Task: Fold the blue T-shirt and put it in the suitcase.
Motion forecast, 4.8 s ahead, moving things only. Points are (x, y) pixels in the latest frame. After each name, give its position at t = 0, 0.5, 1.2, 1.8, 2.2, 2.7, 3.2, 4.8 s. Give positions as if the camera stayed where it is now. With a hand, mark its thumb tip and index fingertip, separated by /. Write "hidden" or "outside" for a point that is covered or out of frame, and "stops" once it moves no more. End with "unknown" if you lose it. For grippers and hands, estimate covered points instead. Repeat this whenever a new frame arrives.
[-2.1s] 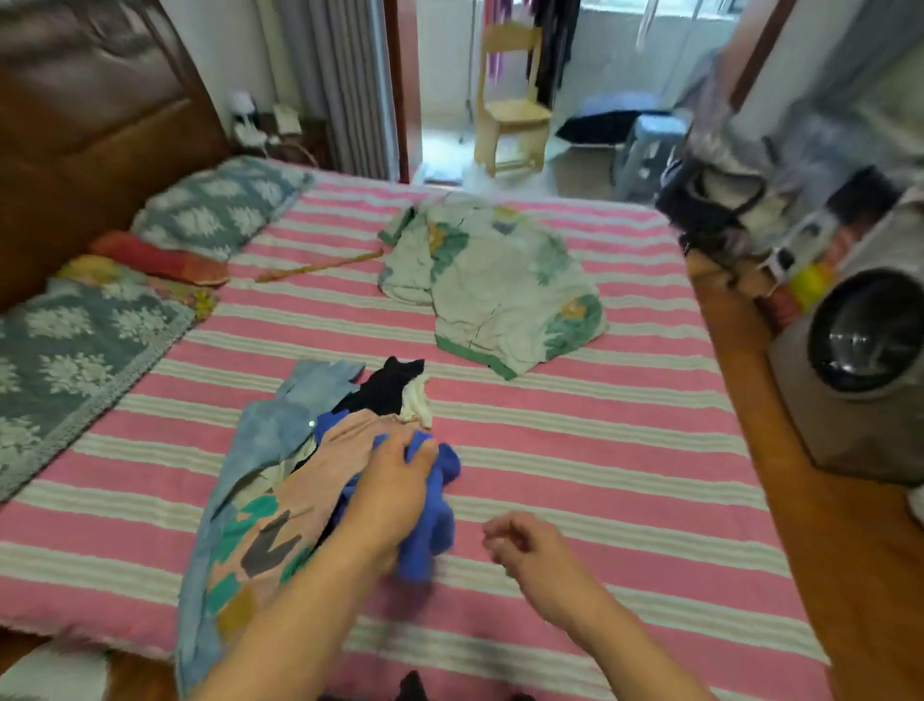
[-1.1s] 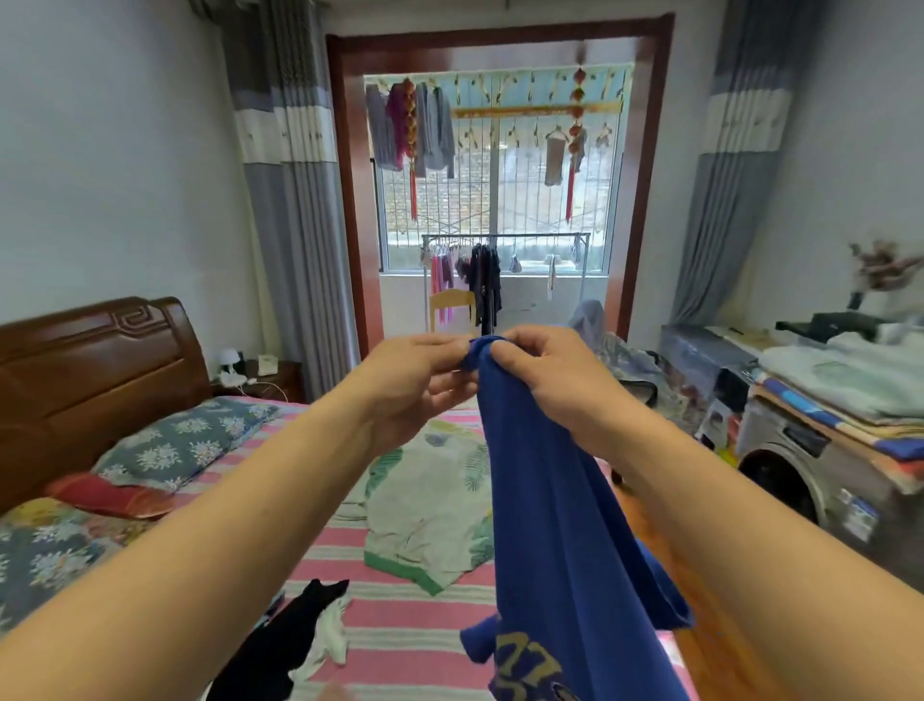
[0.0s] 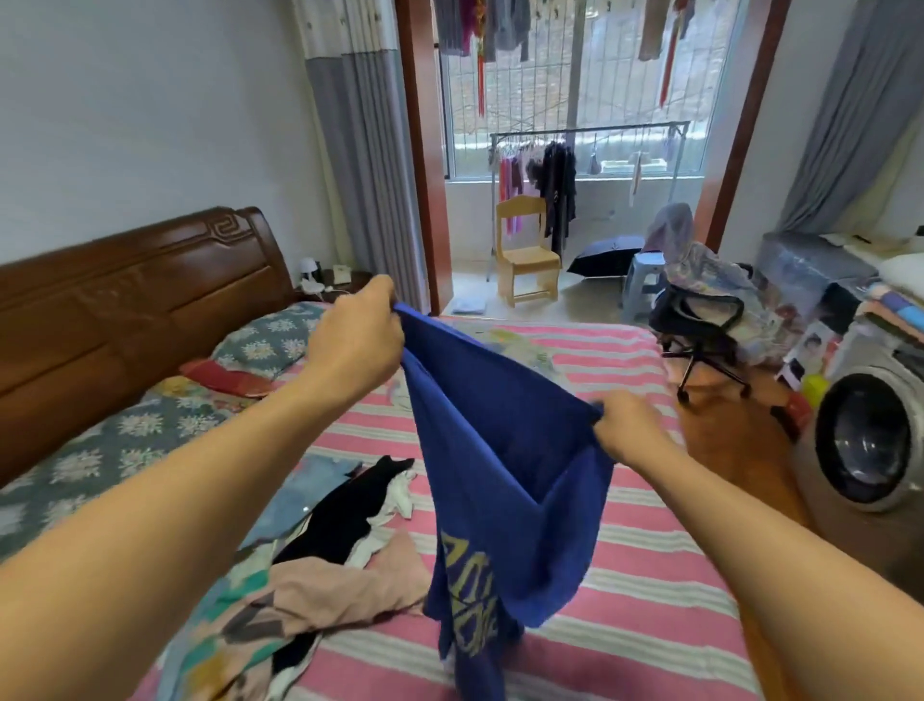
blue T-shirt: (505, 484) (409, 576) outside outside outside outside outside (517, 352)
left hand: (381, 306)/(389, 309) (169, 535)/(204, 507) outside outside outside outside outside (275, 269)/(306, 261)
right hand: (607, 432)/(604, 436) (648, 549)/(646, 540) outside outside outside outside outside (834, 364)/(819, 377)

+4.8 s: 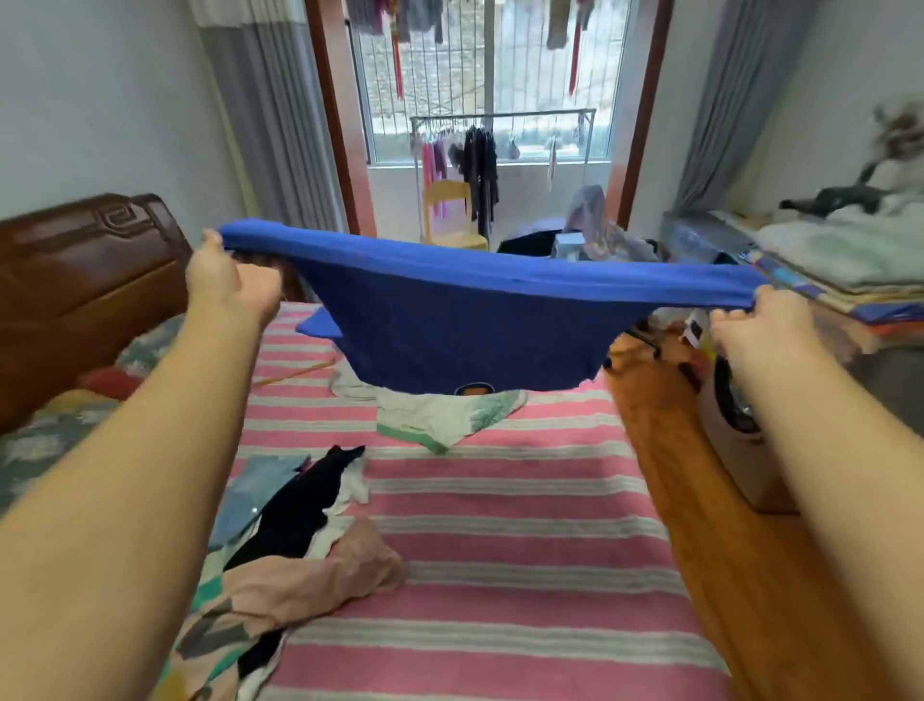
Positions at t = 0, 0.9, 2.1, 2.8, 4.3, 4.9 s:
blue T-shirt: (476, 311) (504, 601) (526, 571) (518, 552) (483, 593) (479, 599)
left hand: (214, 244)/(249, 234) outside (519, 525)/(515, 506) (521, 520)/(518, 501) (470, 501)/(483, 490) outside
right hand: (735, 297)/(725, 310) outside (590, 500)/(594, 495) (642, 486)/(646, 499) outside outside

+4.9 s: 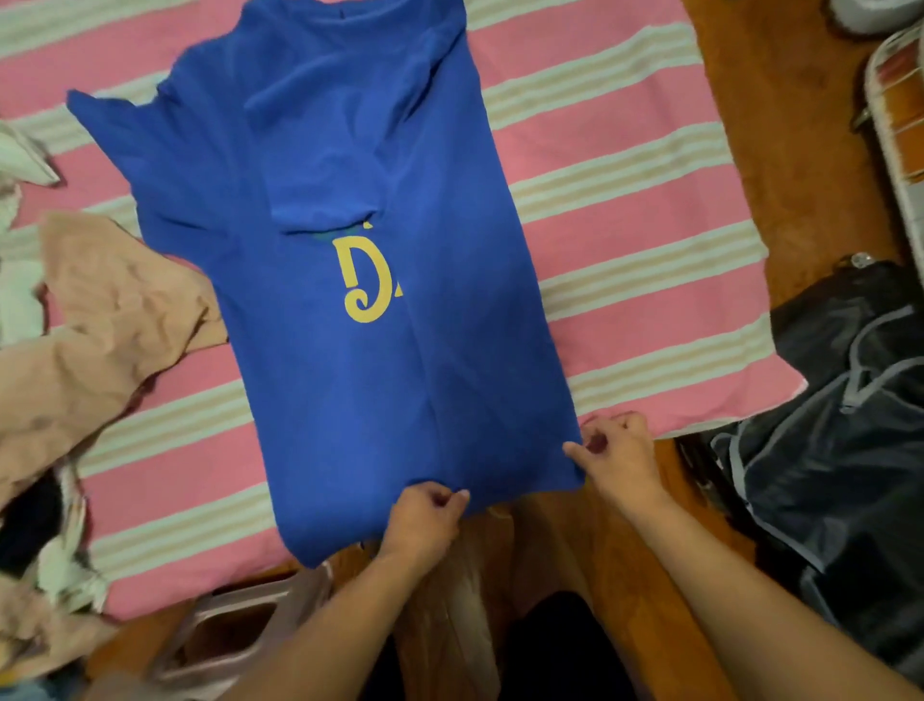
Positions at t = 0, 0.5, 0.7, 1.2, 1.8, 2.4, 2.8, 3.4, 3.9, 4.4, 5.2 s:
blue T-shirt: (390, 282) (377, 291) (365, 238) (356, 215) (343, 227) (345, 166) (363, 183) (365, 162) (362, 173) (351, 193) (350, 219)
peach patterned shirt: (79, 369) (79, 369) (79, 369) (79, 369) (79, 369) (79, 369) (79, 369) (79, 369) (79, 369) (79, 369) outside
left hand: (464, 492)/(455, 523) (309, 255)/(314, 272) (270, 102)/(242, 85) (227, 107)/(222, 131) (214, 115)/(207, 111) outside (367, 32)/(368, 20) (343, 6)/(349, 15) (414, 32)/(418, 10) (164, 104)/(105, 82) (26, 331)/(11, 304)
right hand: (567, 447)/(581, 441) (531, 223)/(522, 223) (475, 82)/(448, 44) outside (311, 209)/(291, 200) (430, 149)/(435, 107) (454, 138)/(464, 138) (463, 159)/(460, 140) (494, 174)/(495, 158) (389, 100)/(401, 52) (195, 165)/(192, 123)

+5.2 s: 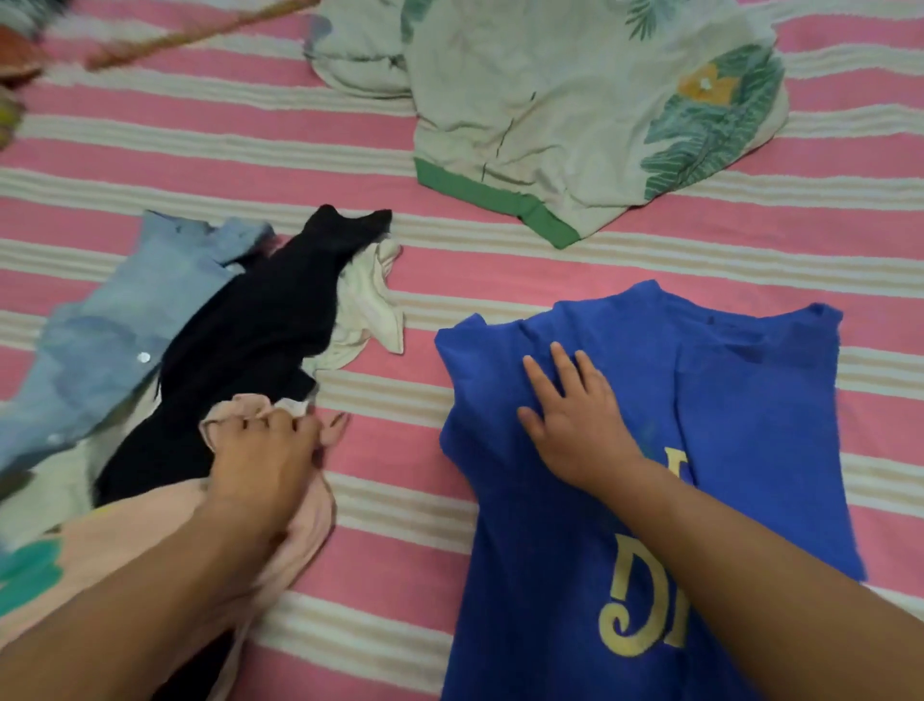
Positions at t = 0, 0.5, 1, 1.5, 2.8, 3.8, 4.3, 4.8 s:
blue T-shirt: (657, 535) (651, 519) (647, 518) (649, 533) (627, 559) (660, 616) (642, 632) outside
peach patterned shirt: (144, 556) (166, 545) stops
left hand: (300, 465)/(307, 438) (484, 363)/(476, 363) (380, 392)/(375, 399) (365, 381)/(372, 367) (458, 358)/(472, 342) outside outside outside
right hand: (524, 403)/(532, 358) (545, 402)/(549, 343) (535, 409)/(533, 352) (490, 485)/(470, 491) (446, 377)/(451, 383) (710, 474)/(691, 474) (672, 479)/(654, 449) outside/(866, 328)

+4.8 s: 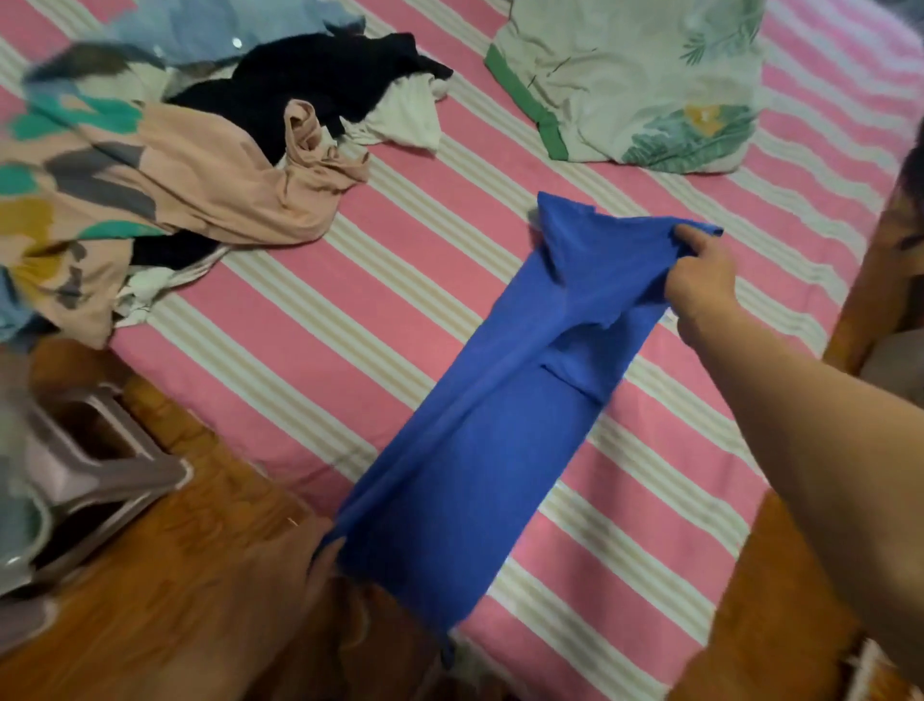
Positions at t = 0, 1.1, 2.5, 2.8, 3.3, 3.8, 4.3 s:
blue T-shirt: (505, 405) (531, 407) (575, 361) (580, 357) (583, 349) (599, 341) (559, 364)
left hand: (330, 543)/(319, 539) (438, 649)/(449, 631) (611, 238)/(612, 241) (637, 276)/(631, 271) (628, 304)/(637, 274) (622, 255)/(623, 288) (580, 274)/(594, 272)
right hand: (678, 268)/(672, 237) (686, 373)/(685, 352) (712, 349)/(721, 347) (714, 386)/(727, 395) (723, 371)/(720, 387) (655, 308)/(667, 286) (593, 381)/(588, 376)

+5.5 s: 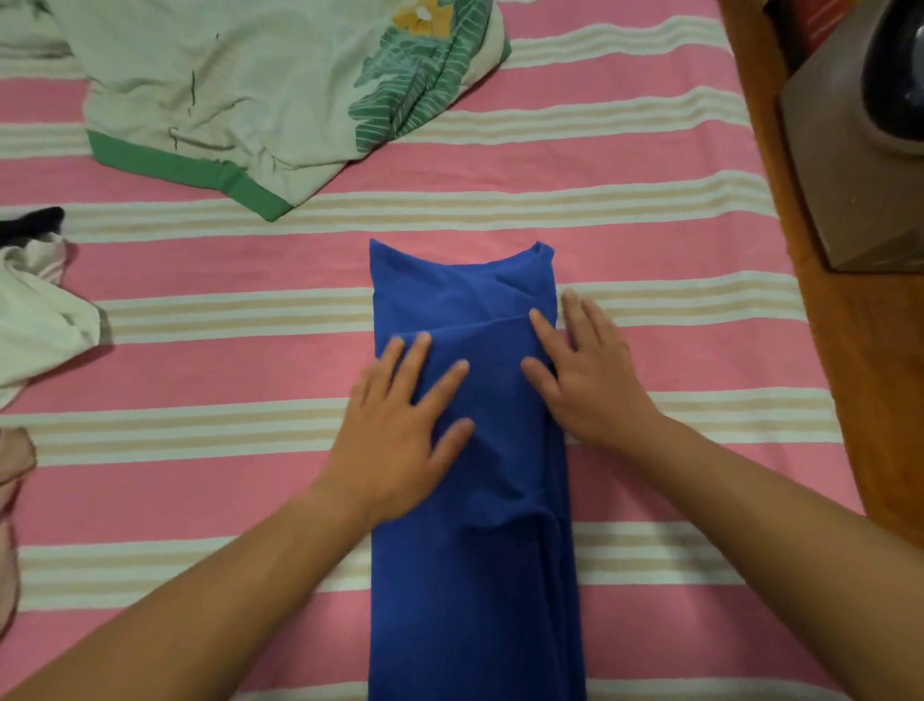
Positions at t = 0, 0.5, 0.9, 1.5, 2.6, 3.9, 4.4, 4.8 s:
blue T-shirt: (474, 499) (472, 529) (479, 600) (478, 662) outside outside outside outside
left hand: (464, 422)/(456, 365) (367, 394)/(372, 362) (384, 491)/(403, 437) outside outside outside outside/(484, 659) (499, 692)/(458, 615)
right hand: (527, 361)/(541, 312) (566, 365)/(564, 345) (592, 484)/(569, 431) outside outside outside outside outside/(542, 622)

